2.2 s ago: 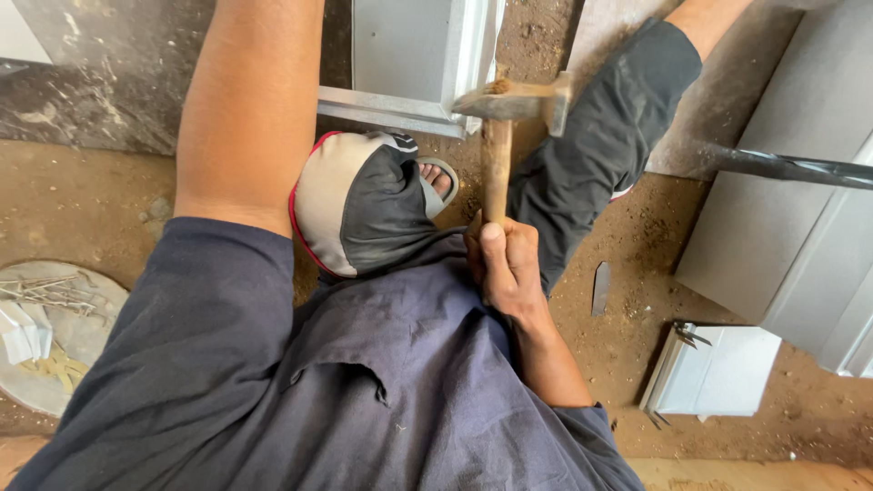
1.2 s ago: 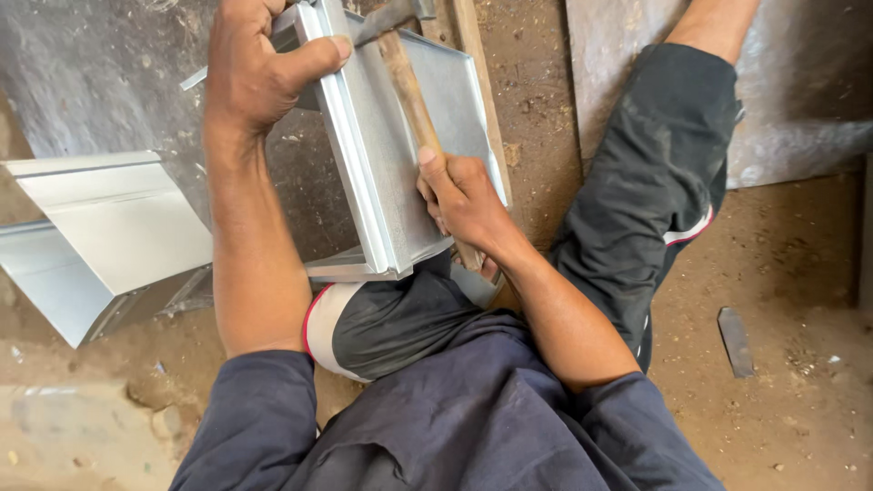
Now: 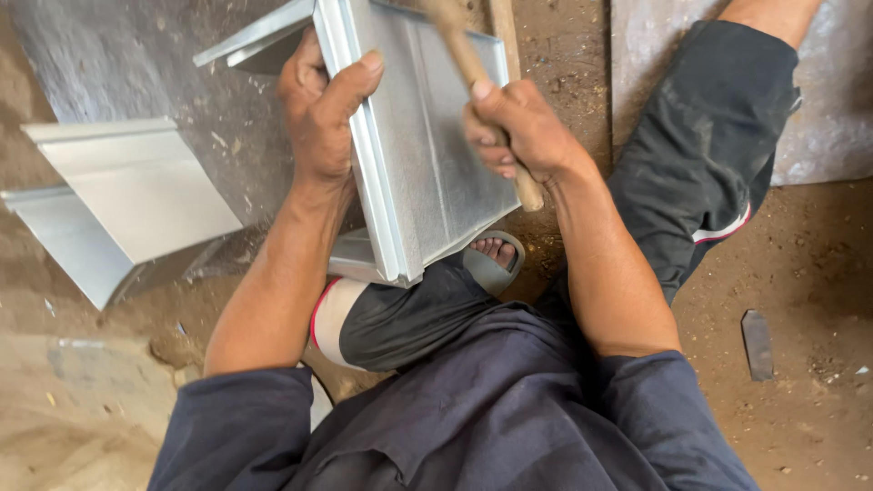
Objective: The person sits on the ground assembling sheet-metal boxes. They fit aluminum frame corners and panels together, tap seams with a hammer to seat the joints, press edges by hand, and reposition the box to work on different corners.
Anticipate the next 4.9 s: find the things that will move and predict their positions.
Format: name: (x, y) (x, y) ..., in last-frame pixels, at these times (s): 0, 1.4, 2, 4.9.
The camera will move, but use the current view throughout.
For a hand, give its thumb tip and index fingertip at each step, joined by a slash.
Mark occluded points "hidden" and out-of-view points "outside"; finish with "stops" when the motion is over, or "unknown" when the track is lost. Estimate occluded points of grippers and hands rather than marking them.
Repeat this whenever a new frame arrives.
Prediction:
wooden-handled hammer: (467, 65) (418, 3) (441, 16) hidden
open sheet-metal box assembly: (402, 136) (399, 138) (403, 139) (402, 170)
left hand: (371, 69)/(369, 45) (364, 63)/(368, 29) (368, 67)/(369, 37) (374, 78)/(425, 64)
right hand: (477, 84)/(495, 143) (367, 21)/outside (407, 38)/outside (567, 63)/(565, 70)

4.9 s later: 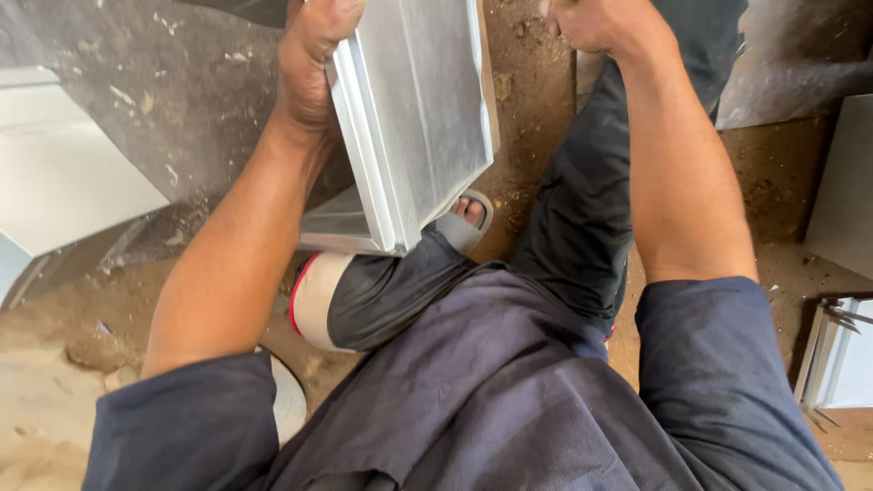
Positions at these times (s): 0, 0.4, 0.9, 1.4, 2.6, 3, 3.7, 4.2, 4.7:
wooden-handled hammer: hidden outside (546, 89) (545, 89) (554, 83) (552, 31) (520, 3) (624, 12) (566, 85)
open sheet-metal box assembly: (396, 116) (394, 113) (370, 96) (305, 98) (305, 98) (305, 98) (391, 84) (396, 76) (387, 21)
wide-bladed steel chisel: hidden hidden (305, 287) (305, 287) hidden (117, 142) hidden hidden (141, 192)
left hand: (354, 0)/outside outside outside (137, 145)/(167, 152) (226, 271)/(247, 309) (157, 126)/(151, 175) (391, 28)/(371, 1) (378, 7)/outside (156, 149)/(189, 192)
right hand: (534, 3)/(532, 11) (540, 20)/outside (515, 103)/(529, 89) (521, 109)/(526, 98) (549, 97)/(549, 102) (537, 93)/(537, 110) (529, 15)/(546, 74) (618, 53)/(598, 105) (542, 108)/(549, 137)

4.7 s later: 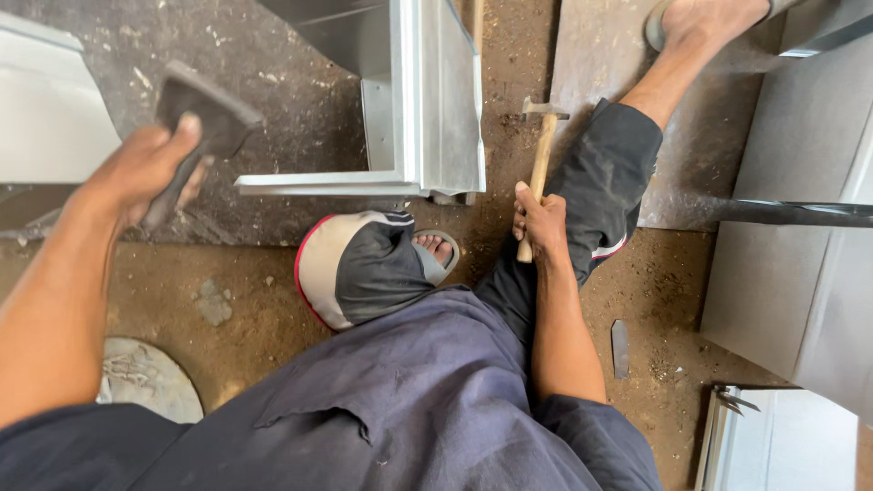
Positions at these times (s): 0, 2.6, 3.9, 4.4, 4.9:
wooden-handled hammer: (540, 169) outside (514, 2) (504, 37) (490, 22)
open sheet-metal box assembly: (416, 89) (426, 137) (419, 130) stops
left hand: (195, 119)/(203, 166) (411, 27)/outside (420, 2)/outside outside (420, 3)/outside
right hand: (520, 182)/(521, 205) outside/(510, 20) (510, 9)/(487, 17) (498, 50)/(489, 73) (483, 32)/(481, 47)

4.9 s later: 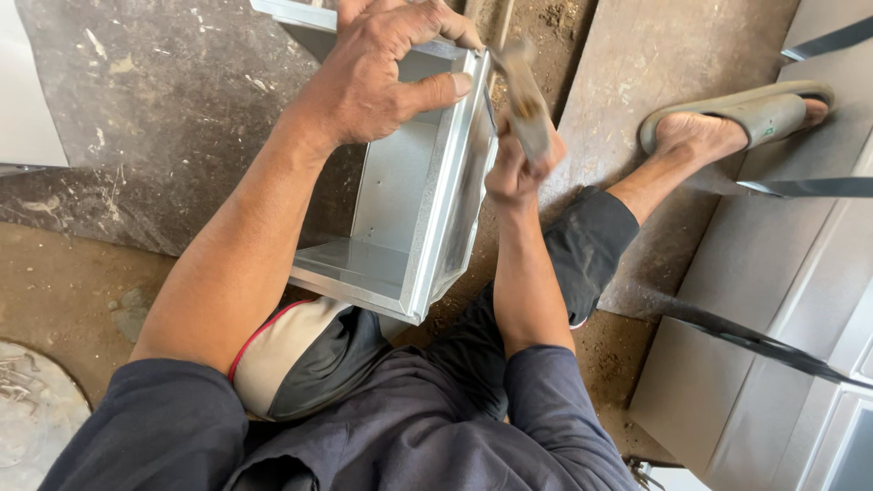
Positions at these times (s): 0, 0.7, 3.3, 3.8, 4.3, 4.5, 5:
wooden-handled hammer: (518, 123) (522, 118) (507, 317) (483, 272) (492, 262) (505, 271) (459, 376)
open sheet-metal box assembly: (413, 181) (412, 182) hidden hidden (431, 250) (416, 234) (408, 225)
right hand: (513, 137)/(501, 137) (518, 130)/(507, 135) (494, 304)/(491, 311) (471, 256)/(465, 256) (479, 245)/(477, 252) (489, 258)/(490, 266) (440, 351)/(451, 352)

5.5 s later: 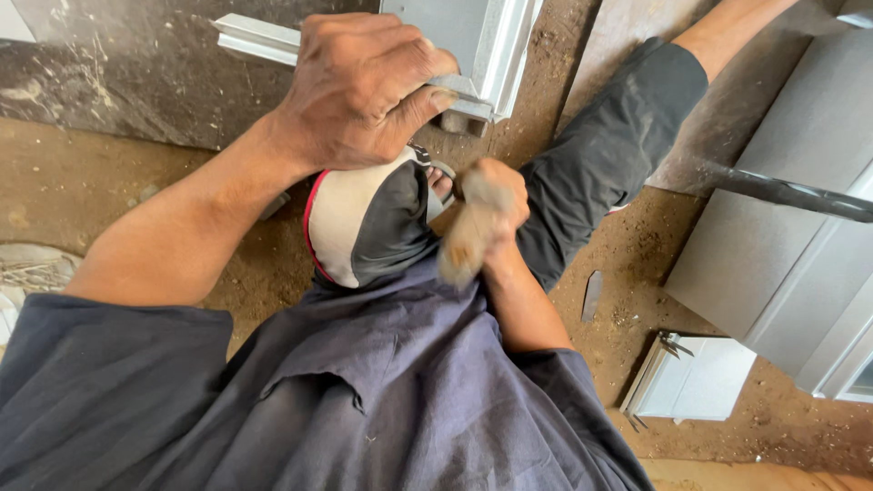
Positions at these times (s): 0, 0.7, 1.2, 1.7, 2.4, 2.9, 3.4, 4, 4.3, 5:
wooden-handled hammer: (471, 221) (553, 179) (567, 154) (567, 149) (558, 131) (565, 103) (601, 114) (571, 151) (607, 131) (560, 142)
open sheet-metal box assembly: (457, 38) (462, 20) (463, 17) (455, 15) (467, 19) (469, 17) (471, 17) (468, 12) (460, 9) outside
left hand: (443, 96)/(433, 74) (454, 86)/(443, 62) (474, 94)/(446, 68) (474, 94)/(441, 70) (473, 87)/(440, 68) (476, 85)/(445, 68) (478, 83)/(448, 66) (484, 82)/(437, 64) (482, 78)/(436, 62) (483, 80)/(442, 56)
right hand: (443, 176)/(461, 166) (516, 188)/(503, 206) (565, 165)/(529, 219) (563, 163)/(532, 221) (564, 168)/(529, 166) (583, 123)/(546, 142) (574, 129)/(570, 134) (591, 154)/(562, 224) (610, 128)/(575, 206) (585, 137)/(562, 209)

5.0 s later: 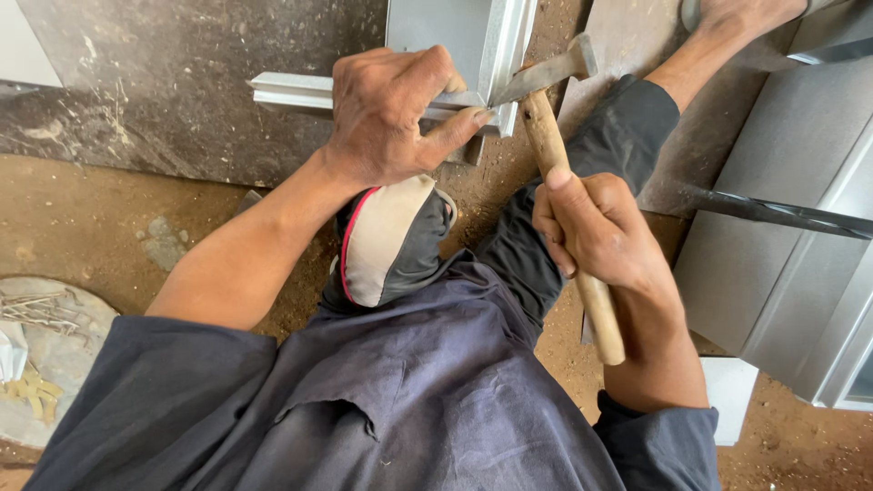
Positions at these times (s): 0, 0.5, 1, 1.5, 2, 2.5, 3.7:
wooden-handled hammer: (554, 166) (594, 153) (560, 161) (520, 174) (593, 189) (581, 153) (570, 128)
open sheet-metal box assembly: (457, 41) (427, 6) (476, 50) (470, 42) (468, 46) (491, 9) outside
left hand: (483, 114)/(447, 94) (495, 108)/(452, 78) (475, 134)/(496, 52) (479, 132)/(505, 55) (485, 123)/(510, 51) outside outside
right hand: (576, 161)/(559, 227) (593, 138)/(572, 171) (523, 167)/(528, 199) (502, 139)/(501, 162) (544, 149)/(534, 177) (553, 154)/(574, 150) (540, 149)/(540, 145)

